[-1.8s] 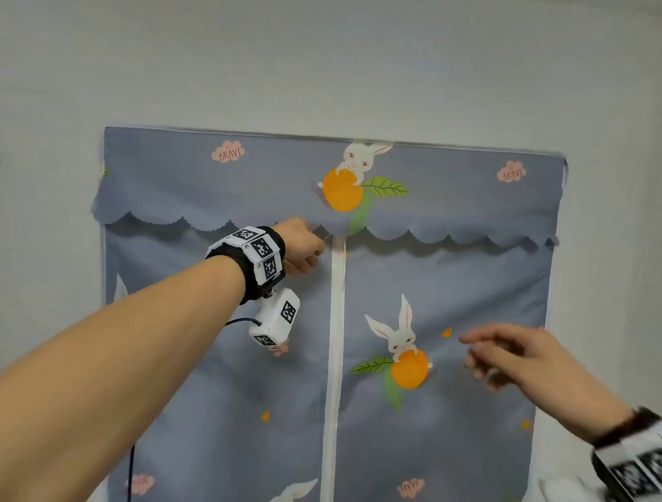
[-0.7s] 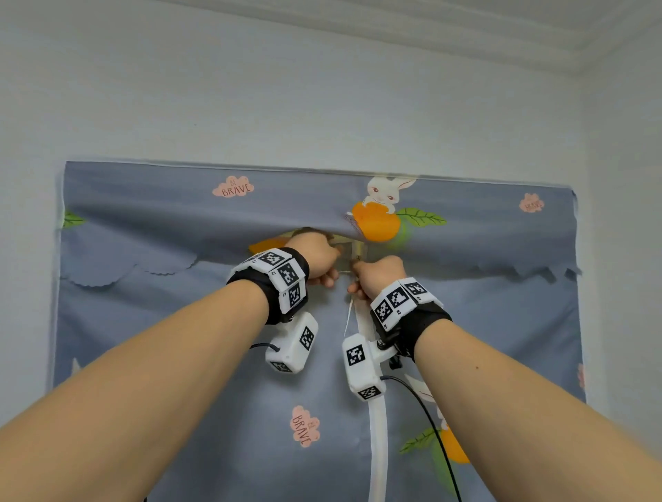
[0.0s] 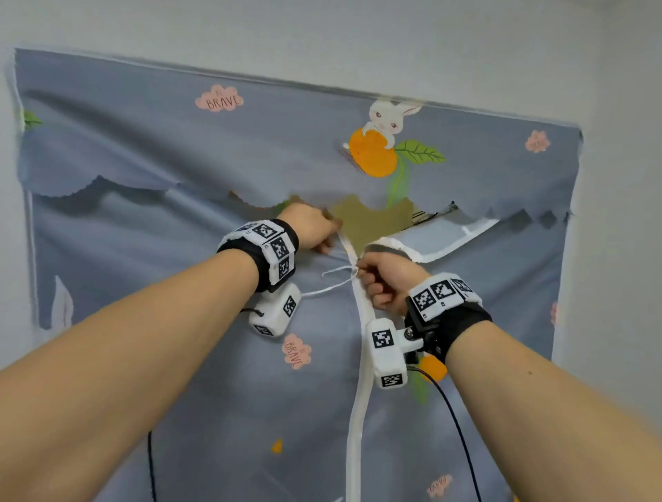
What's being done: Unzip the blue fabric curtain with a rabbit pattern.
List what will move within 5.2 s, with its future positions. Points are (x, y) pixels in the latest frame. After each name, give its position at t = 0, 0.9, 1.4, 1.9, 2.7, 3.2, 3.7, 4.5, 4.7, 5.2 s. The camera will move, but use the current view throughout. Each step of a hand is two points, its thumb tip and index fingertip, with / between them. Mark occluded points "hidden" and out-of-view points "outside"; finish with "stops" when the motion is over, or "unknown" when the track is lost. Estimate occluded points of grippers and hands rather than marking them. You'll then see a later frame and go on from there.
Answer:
blue rabbit-print curtain panel: (238, 398) (233, 448) (249, 452) outside (182, 454) (188, 477) (171, 490) outside outside outside
blue rabbit-print curtain panel: (486, 295) (458, 494) stops
zipper pull with white cord: (354, 270) (358, 289) (360, 345) (367, 408) outside outside outside outside outside outside
left hand: (338, 221)/(332, 228) (372, 265)/(361, 267) (364, 240)/(347, 256) (374, 352)/(377, 333) (320, 409)/(320, 415) outside outside outside outside outside
right hand: (359, 269)/(365, 272) (364, 276)/(363, 284) (364, 349)/(366, 354) (372, 412)/(378, 416) outside outside outside outside outside outside

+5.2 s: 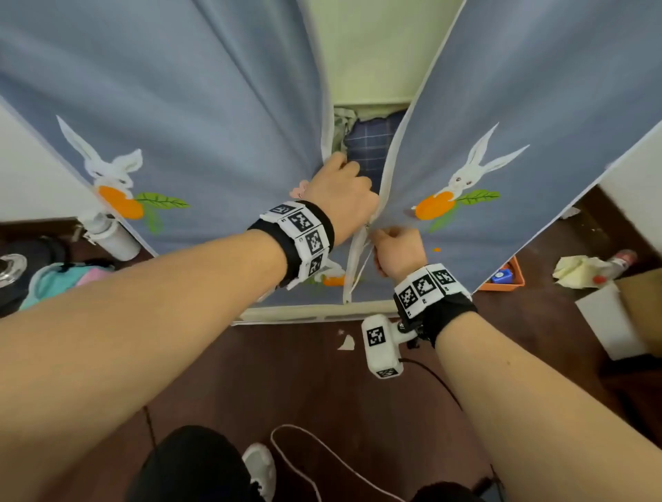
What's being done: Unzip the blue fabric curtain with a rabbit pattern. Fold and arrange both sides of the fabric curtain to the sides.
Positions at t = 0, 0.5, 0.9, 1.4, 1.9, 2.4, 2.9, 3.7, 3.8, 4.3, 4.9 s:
blue rabbit-print curtain panel: (202, 135) (206, 208) (220, 225) (203, 218) outside hidden hidden hidden hidden (246, 322) (246, 322)
zipper pull with white cord: (370, 236) (358, 287) (351, 304) (349, 311) hidden hidden hidden hidden hidden hidden hidden
left hand: (346, 200)/(350, 210) (327, 277)/(325, 283) (327, 283)/(327, 284) (316, 283)/(320, 278) outside unknown
right hand: (371, 232)/(377, 248) (355, 287)/(357, 299) (347, 301)/(352, 312) (350, 310)/(351, 322) (329, 74)/(318, 91) unknown

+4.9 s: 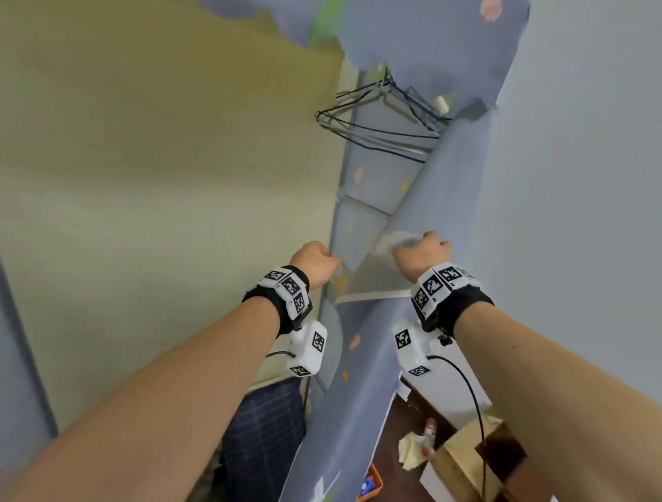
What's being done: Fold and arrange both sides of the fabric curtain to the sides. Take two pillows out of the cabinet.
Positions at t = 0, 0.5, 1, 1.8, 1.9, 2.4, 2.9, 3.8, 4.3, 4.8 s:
blue rabbit-print curtain panel: (383, 295) (380, 295) (415, 334) (422, 292) (419, 284) outside stops
green and yellow floral pillow: (207, 484) (207, 484) (207, 484) (207, 484) (207, 484) (207, 484) (207, 484) (191, 456) (190, 466) (186, 475)
left hand: (340, 261)/(339, 264) (393, 267)/(386, 263) (440, 319)/(441, 305) (447, 321)/(436, 308) (439, 329)/(427, 311) (238, 297)/(239, 304) (200, 375)/(199, 380) (195, 443)/(186, 423) (200, 452)/(184, 441) (191, 449)/(181, 458)
right hand: (400, 251)/(422, 245) (419, 240)/(438, 235) (433, 262)/(444, 252) (440, 270)/(432, 278) (446, 268)/(453, 265) (289, 285)/(286, 290) (246, 363)/(251, 364) (252, 419)/(254, 393) (255, 431)/(259, 406) (268, 416)/(271, 420)

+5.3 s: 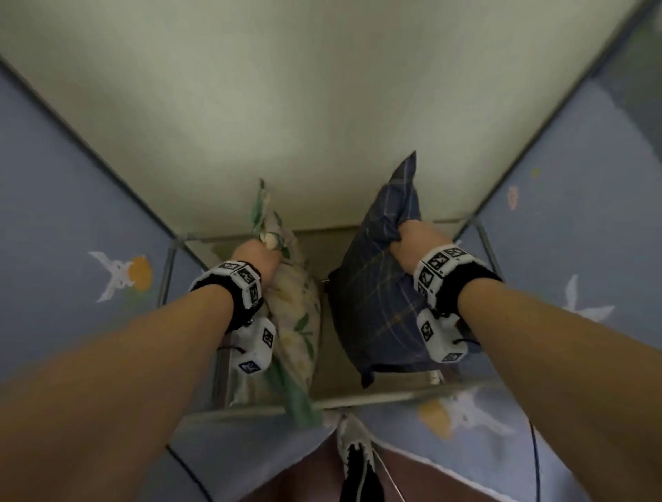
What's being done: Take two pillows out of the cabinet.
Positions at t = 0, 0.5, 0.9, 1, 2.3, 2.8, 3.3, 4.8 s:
blue plaid pillow: (388, 290) (487, 240) hidden hidden hidden hidden hidden hidden
left hand: (276, 252)/(269, 268) (383, 51)/(348, 107) unknown
right hand: (397, 240)/(401, 253) (531, 71)/(610, 105) unknown

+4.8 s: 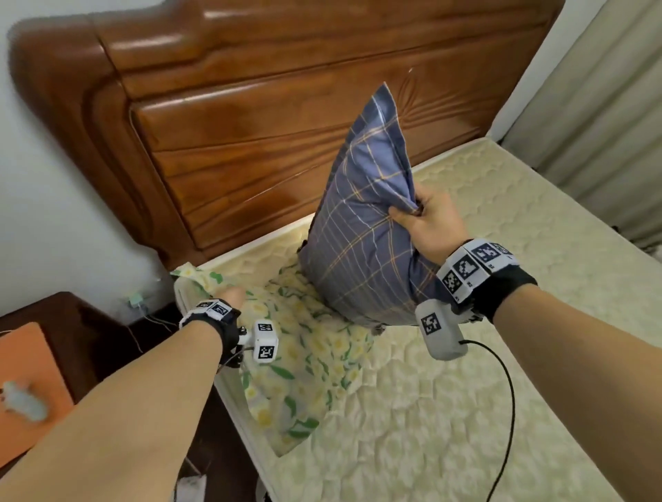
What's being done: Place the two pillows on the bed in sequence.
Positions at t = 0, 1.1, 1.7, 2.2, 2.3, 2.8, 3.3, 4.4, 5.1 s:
green and yellow floral pillow: (300, 357) (303, 348) (303, 348) (303, 348) (303, 348) (303, 348) (303, 348) (303, 348) (342, 298)
blue plaid pillow: (367, 233) (316, 197) (320, 280) (323, 278) (323, 278) (352, 253) (423, 185) (430, 194) (425, 201)
left hand: (250, 290)/(235, 290) (198, 250)/(214, 273) (251, 278)/(250, 307) (265, 291)/(256, 312) (270, 286)/(260, 309) (314, 227)/(307, 240) (392, 194)/(385, 192) (400, 215)/(387, 194) (305, 279)/(297, 279)
right hand: (392, 208)/(384, 203) (410, 129)/(406, 118) (388, 245)/(398, 241) (334, 289)/(343, 321) (326, 286)/(334, 316) (391, 241)/(395, 234) (450, 195)/(452, 192) (420, 229)/(423, 228) (382, 302)/(385, 317)

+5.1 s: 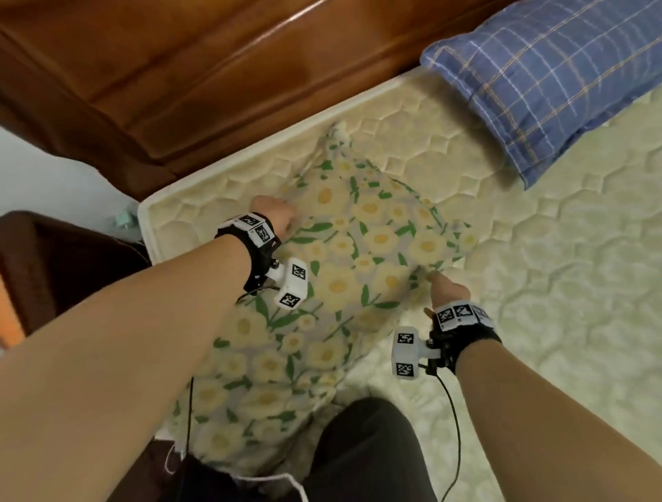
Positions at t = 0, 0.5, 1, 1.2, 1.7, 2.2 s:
green and yellow floral pillow: (316, 300) (299, 300) (391, 162) (372, 170) (346, 168) (323, 161)
left hand: (296, 221)/(289, 219) (296, 246)/(277, 235) (331, 120)/(314, 97) (284, 172)/(243, 167) (265, 196)/(232, 214) (240, 170)/(203, 199)
right hand: (423, 271)/(427, 289) (352, 306)/(356, 306) (400, 215)/(408, 221) (402, 208)/(417, 225) (408, 198)/(415, 202) (398, 189)/(400, 197)

